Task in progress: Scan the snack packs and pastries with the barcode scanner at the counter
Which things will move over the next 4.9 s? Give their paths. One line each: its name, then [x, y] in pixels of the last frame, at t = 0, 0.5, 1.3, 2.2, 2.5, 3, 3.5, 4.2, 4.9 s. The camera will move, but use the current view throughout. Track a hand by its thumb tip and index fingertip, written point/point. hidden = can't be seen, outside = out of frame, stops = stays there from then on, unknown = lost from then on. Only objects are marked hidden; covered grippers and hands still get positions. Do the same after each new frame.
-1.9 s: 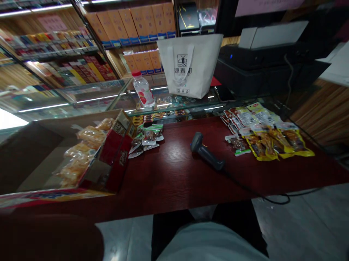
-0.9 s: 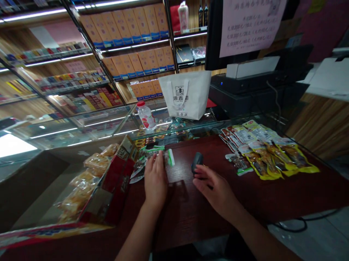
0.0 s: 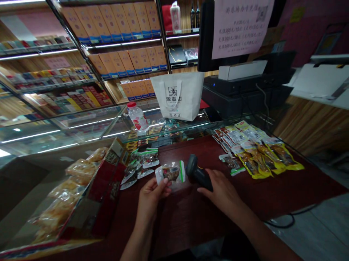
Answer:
handheld barcode scanner: [198, 174] [212, 168] [214, 176] [296, 172] [296, 179] [244, 177] [219, 185] [226, 174] [228, 166]
small green-edged snack pack: [171, 173] [172, 166] [185, 158] [231, 157] [234, 158] [231, 164] stops
small green-edged snack pack: hidden hidden hidden hidden hidden hidden [149, 164] [178, 167] [203, 177]
left hand: [169, 180]/[167, 180] [169, 173]/[166, 174] [182, 167]/[178, 171] [223, 156]/[219, 157] [228, 151]/[222, 151] [227, 190]/[223, 194] [151, 161]/[143, 158] [172, 164]/[170, 164] [198, 185]/[195, 178]
right hand: [201, 187]/[204, 170] [212, 184]/[212, 177] [215, 192]/[214, 194] [298, 183]/[278, 191] [300, 188]/[277, 197] [253, 188]/[235, 195] [220, 201]/[216, 196] [217, 186]/[221, 185] [216, 180]/[219, 172]

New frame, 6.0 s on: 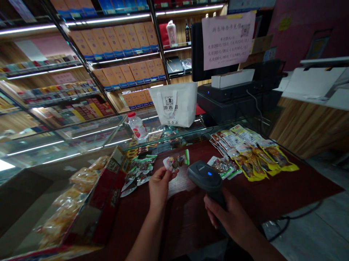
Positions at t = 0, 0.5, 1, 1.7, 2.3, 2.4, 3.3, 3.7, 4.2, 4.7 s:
handheld barcode scanner: [209, 183] [214, 180] [277, 167] [266, 176] [236, 177] [235, 178] [214, 178] [221, 176] stops
small green-edged snack pack: [177, 161] [185, 158] [220, 155] [221, 164] stops
small green-edged snack pack: [129, 186] [129, 186] [129, 186] [129, 186] hidden hidden [188, 192] [195, 195] [197, 190] [191, 186]
left hand: [174, 167]/[172, 166] [179, 166]/[178, 165] [209, 155]/[210, 154] [201, 158]/[199, 151] [133, 186]/[129, 184] [131, 186]/[130, 185] [179, 211]/[186, 214] [191, 210]/[188, 202] [196, 202]/[194, 191] [189, 195]/[187, 195]
right hand: [204, 196]/[207, 200] [210, 193]/[212, 200] [265, 172]/[259, 173] [255, 183]/[253, 187] [233, 189]/[234, 201] [230, 191]/[232, 202] [204, 186]/[206, 182] [207, 187]/[211, 180] [208, 187]/[214, 181] [211, 186]/[214, 178]

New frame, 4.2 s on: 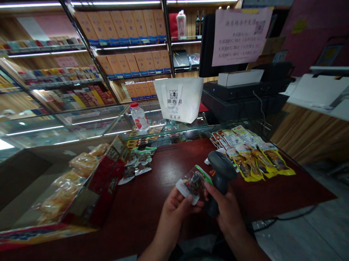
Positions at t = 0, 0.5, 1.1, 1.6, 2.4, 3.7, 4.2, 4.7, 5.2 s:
handheld barcode scanner: [221, 174] [221, 174] [210, 184] [208, 183] [244, 172] [251, 175] [244, 180] [223, 177] [227, 176]
small green-edged snack pack: [194, 183] [189, 179] [172, 164] [173, 164] [188, 156] [219, 161] stops
small green-edged snack pack: [128, 175] [128, 175] [128, 175] [128, 175] [128, 175] hidden [132, 148] [193, 173] [204, 185]
left hand: [192, 195]/[191, 185] [186, 188]/[183, 188] [169, 172]/[167, 172] [171, 171]/[168, 172] [183, 163]/[181, 164] [128, 166]/[130, 164] [129, 155]/[130, 158] [178, 188]/[184, 183] [186, 197]/[192, 194]
right hand: [205, 182]/[211, 177] [208, 181]/[211, 174] [205, 198]/[205, 207] [203, 199]/[205, 208] [236, 181]/[232, 189] [244, 186]/[240, 189] [236, 192]/[232, 200] [216, 183]/[211, 185] [213, 184]/[216, 183]

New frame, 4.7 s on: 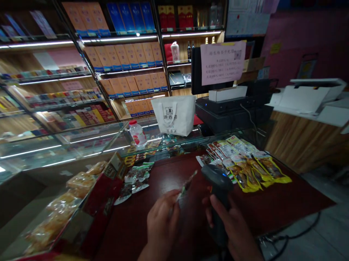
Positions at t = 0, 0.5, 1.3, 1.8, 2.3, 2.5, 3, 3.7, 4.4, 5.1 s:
handheld barcode scanner: [219, 188] [224, 188] [233, 189] [218, 199] [216, 197] [217, 196] [258, 186] [249, 190] [241, 191] [254, 191]
small green-edged snack pack: [187, 186] [198, 197] [188, 183] [185, 175] [185, 173] [186, 173] [200, 153] [198, 158] [198, 158] [194, 151]
left hand: [176, 203]/[182, 197] [184, 212]/[189, 209] [183, 194]/[179, 194] [178, 184]/[175, 184] [179, 183]/[177, 184] [180, 183]/[177, 183] [195, 158]/[192, 159] [183, 168]/[181, 167] [161, 169]/[157, 165] [193, 156]/[193, 157]
right hand: [212, 195]/[209, 199] [210, 196]/[214, 195] [220, 197]/[220, 197] [212, 213]/[214, 221] [212, 212]/[214, 220] [212, 211]/[215, 220] [249, 191]/[246, 202] [243, 202]/[242, 210] [231, 198]/[233, 206] [243, 199]/[241, 194]

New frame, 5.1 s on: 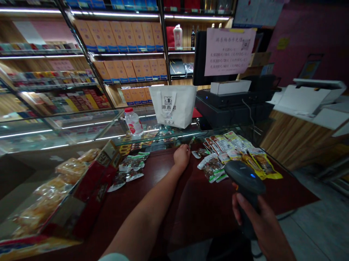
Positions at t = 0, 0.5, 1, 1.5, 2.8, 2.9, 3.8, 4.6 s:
handheld barcode scanner: [246, 186] [245, 186] [237, 183] [228, 185] [218, 182] [216, 180] [217, 178] [207, 190]
small green-edged snack pack: [191, 144] [206, 154] stops
small green-edged snack pack: hidden hidden hidden hidden [165, 168] [176, 176] [188, 187] [178, 165]
left hand: [189, 149]/[189, 150] [203, 161]/[204, 159] [140, 169]/[136, 166] [140, 168]/[133, 166] [156, 170]/[153, 159] [164, 178]/[162, 164] [178, 191]/[174, 191] [164, 177]/[162, 175]
right hand: [236, 192]/[234, 187] [236, 195]/[233, 194] [228, 191]/[228, 195] [220, 194]/[221, 203] [211, 190]/[212, 199] [207, 189]/[209, 193] [203, 192]/[208, 192] [203, 205]/[203, 214]

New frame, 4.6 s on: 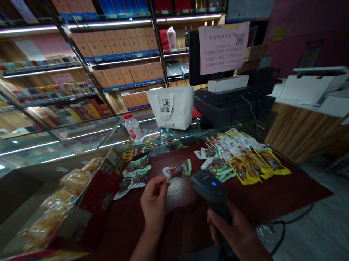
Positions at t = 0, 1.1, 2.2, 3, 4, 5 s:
handheld barcode scanner: [212, 192] [267, 185] [246, 186] [214, 191] [209, 191] [221, 192]
small green-edged snack pack: [177, 171] [217, 155] [199, 167] stops
small green-edged snack pack: hidden hidden hidden [160, 191] [186, 206] [170, 185]
left hand: [167, 181]/[166, 179] [208, 155]/[204, 155] [145, 179]/[140, 175] [153, 199]/[154, 196] [183, 225]/[170, 204] [166, 196]/[163, 198]
right hand: [208, 209]/[210, 218] [259, 191]/[252, 193] [239, 198]/[239, 200] [208, 203]/[208, 200] [198, 206]/[203, 199] [216, 203]/[212, 203]

